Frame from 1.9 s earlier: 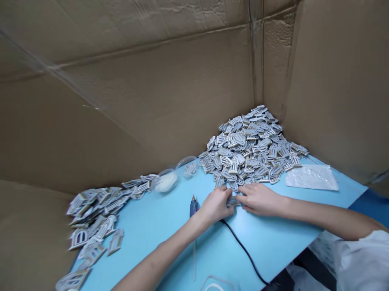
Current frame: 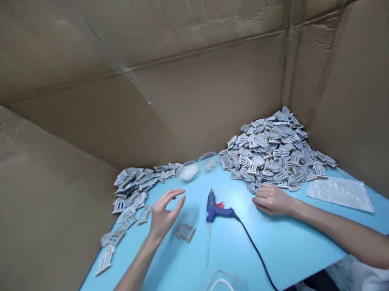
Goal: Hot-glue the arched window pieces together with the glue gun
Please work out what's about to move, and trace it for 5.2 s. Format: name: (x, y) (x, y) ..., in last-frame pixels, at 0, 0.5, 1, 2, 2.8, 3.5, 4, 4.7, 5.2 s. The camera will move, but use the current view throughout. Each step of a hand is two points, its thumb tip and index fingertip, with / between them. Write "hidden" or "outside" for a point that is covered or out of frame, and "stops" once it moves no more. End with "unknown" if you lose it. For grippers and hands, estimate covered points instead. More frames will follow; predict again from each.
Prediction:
blue hot glue gun: (216, 210) (216, 210) (216, 210) (225, 194) (218, 204) stops
white and gold arched window piece: (185, 233) (185, 233) (184, 235) (207, 217) (202, 216) stops
left hand: (185, 197)/(187, 195) (176, 227)/(179, 224) (180, 247)/(186, 229) (206, 228)/(204, 212) (200, 221)/(201, 213) stops
right hand: (256, 202)/(258, 206) (251, 212)/(253, 214) (250, 210)/(254, 212) (217, 203)/(223, 207) (212, 210)/(221, 214) stops

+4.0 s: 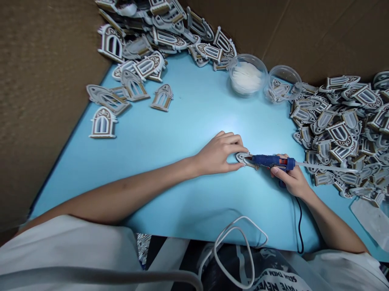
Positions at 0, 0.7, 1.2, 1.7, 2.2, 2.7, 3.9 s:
blue hot glue gun: (274, 162) (274, 162) (273, 162) (301, 155) (275, 167) stops
white and gold arched window piece: (246, 159) (246, 159) (246, 159) (242, 161) (248, 167) stops
left hand: (244, 164)/(248, 155) (244, 164)/(248, 155) (244, 164)/(248, 154) (244, 166)/(253, 152) (235, 162)/(255, 148) (238, 165)/(256, 145) (238, 164)/(255, 147)
right hand: (271, 167)/(274, 176) (271, 167)/(274, 176) (273, 169)/(273, 175) (301, 161)/(285, 166) (274, 175)/(271, 178) (270, 174)/(270, 177) (268, 173)/(273, 178)

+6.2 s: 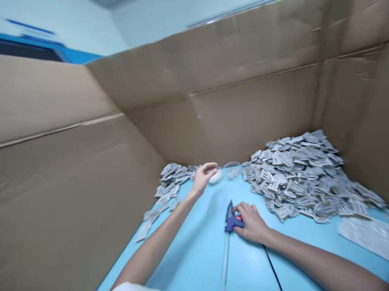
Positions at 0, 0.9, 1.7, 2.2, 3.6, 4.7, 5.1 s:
blue hot glue gun: (232, 220) (241, 219) (241, 219) (241, 219) (241, 219) (228, 222) (227, 222)
white and gold arched window piece: hidden (187, 213) (190, 221) (195, 222) (196, 221) (205, 229) (205, 230)
small translucent white pane: hidden hidden (209, 167) (203, 204) hidden hidden hidden
left hand: (216, 169)/(216, 165) (189, 214)/(191, 213) (191, 228)/(195, 216) (197, 231)/(199, 204) (190, 233)/(200, 206) (203, 236)/(205, 223) (204, 237)/(206, 223)
right hand: (234, 229)/(232, 215) (222, 182)/(220, 181) (205, 167)/(208, 165) (205, 202)/(206, 201) (227, 218)/(231, 212) (212, 228)/(223, 233) (212, 228)/(224, 232)

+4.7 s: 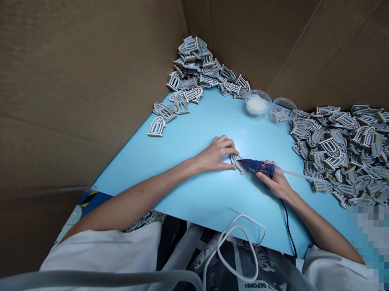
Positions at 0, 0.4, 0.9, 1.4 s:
blue hot glue gun: (258, 167) (258, 166) (258, 166) (270, 161)
right hand: (256, 172)/(258, 177) (255, 171)/(262, 178) (255, 172)/(257, 176) (265, 167)/(260, 172)

